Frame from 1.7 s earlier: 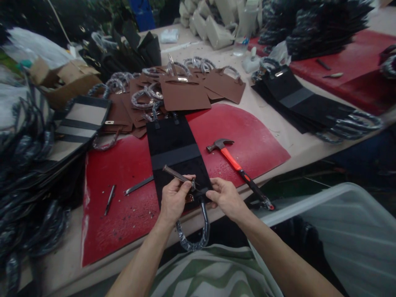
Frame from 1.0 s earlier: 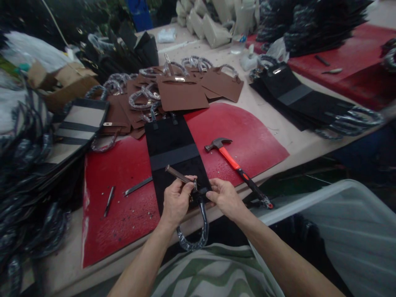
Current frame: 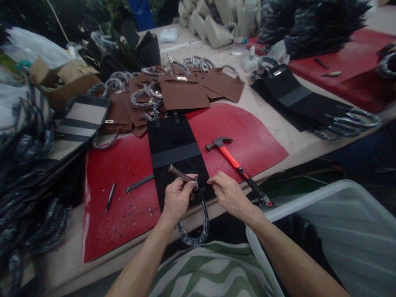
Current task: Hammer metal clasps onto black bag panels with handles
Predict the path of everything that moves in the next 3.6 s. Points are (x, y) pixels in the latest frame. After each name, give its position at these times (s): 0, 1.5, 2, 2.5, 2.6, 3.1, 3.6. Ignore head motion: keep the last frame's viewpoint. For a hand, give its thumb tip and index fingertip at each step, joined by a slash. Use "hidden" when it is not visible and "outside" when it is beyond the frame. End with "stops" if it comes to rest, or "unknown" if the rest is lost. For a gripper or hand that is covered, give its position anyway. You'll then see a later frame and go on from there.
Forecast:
pronged metal punch tool: (182, 175) (189, 179) (187, 180) (189, 177) stops
right hand: (215, 184)/(207, 184) (222, 201)/(221, 207) (212, 199)/(213, 202) (213, 198)/(213, 203) (217, 197)/(215, 201) (216, 201)/(205, 194) (217, 206)/(205, 194)

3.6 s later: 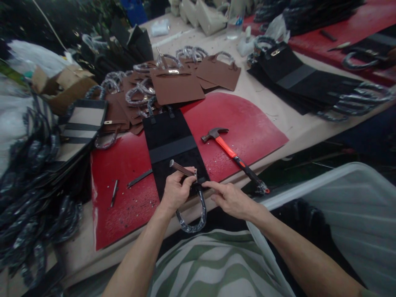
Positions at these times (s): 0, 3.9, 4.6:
claw hammer with orange and black handle: (233, 155) (261, 173) (337, 183)
pronged metal punch tool: (183, 169) (197, 169) (198, 169)
left hand: (193, 176)/(195, 173) (202, 179)/(204, 177) (200, 180)/(203, 178)
right hand: (214, 196)/(202, 185) (256, 172)/(263, 188) (301, 211)/(300, 224)

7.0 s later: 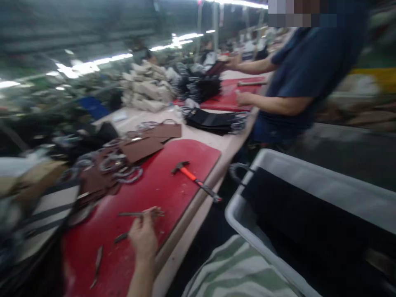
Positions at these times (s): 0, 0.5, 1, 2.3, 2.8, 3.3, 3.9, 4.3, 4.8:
black bag panel with wrapped handles: hidden outside outside hidden outside outside (155, 185) stops
pronged metal punch tool: (139, 214) (124, 229) (95, 248) (101, 255) stops
left hand: (146, 211)/(151, 210) (132, 226)/(137, 231) (110, 257)/(108, 255) unknown

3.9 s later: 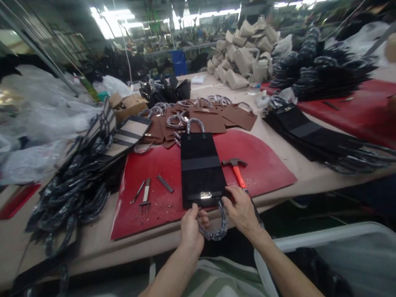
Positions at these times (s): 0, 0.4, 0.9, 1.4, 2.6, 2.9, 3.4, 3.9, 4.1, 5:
pronged metal punch tool: (146, 194) (146, 194) (146, 194) (146, 194) (163, 190) (161, 193) (164, 189) (173, 186) stops
left hand: (196, 203)/(200, 208) (199, 201)/(208, 212) (163, 207)/(164, 216) (142, 191)/(138, 197) (174, 193)/(173, 189) (171, 194)/(172, 190) (175, 191)/(174, 189) (183, 188)/(182, 187) (183, 189)/(182, 186) (183, 191)/(185, 189)
right hand: (225, 195)/(224, 187) (216, 194)/(215, 182) (205, 195)/(203, 185) (203, 194)/(203, 184) (204, 196)/(203, 185) (204, 196)/(203, 185) (204, 196)/(203, 185) (206, 196)/(204, 185) (210, 194)/(208, 186) (227, 203)/(214, 209)

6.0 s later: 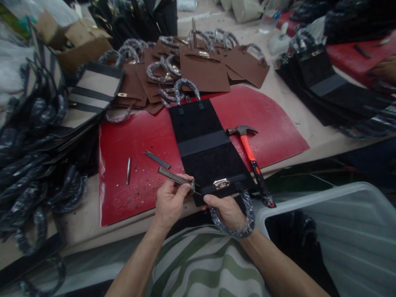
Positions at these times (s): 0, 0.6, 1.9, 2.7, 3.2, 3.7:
pronged metal punch tool: (176, 177) (174, 164) (171, 161) (172, 162) (174, 178) (178, 178)
left hand: (189, 182)/(189, 178) (187, 168)/(188, 166) (183, 165)/(185, 162) (183, 164)/(185, 162) (186, 182)/(187, 177) (190, 183)/(191, 178)
right hand: (204, 196)/(202, 190) (204, 187)/(201, 195) (200, 181)/(204, 173) (199, 181)/(202, 172) (200, 177)/(203, 172) (201, 174)/(204, 172)

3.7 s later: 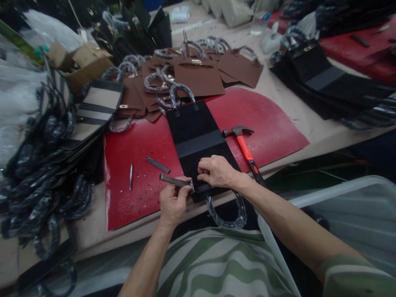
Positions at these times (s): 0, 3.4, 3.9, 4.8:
black bag panel with wrapped handles: (200, 146) (195, 137) stops
pronged metal punch tool: (176, 181) hidden hidden (179, 172)
right hand: (199, 177)/(202, 174) (243, 166)/(249, 160) (237, 162)/(247, 160) (246, 157)/(250, 152)

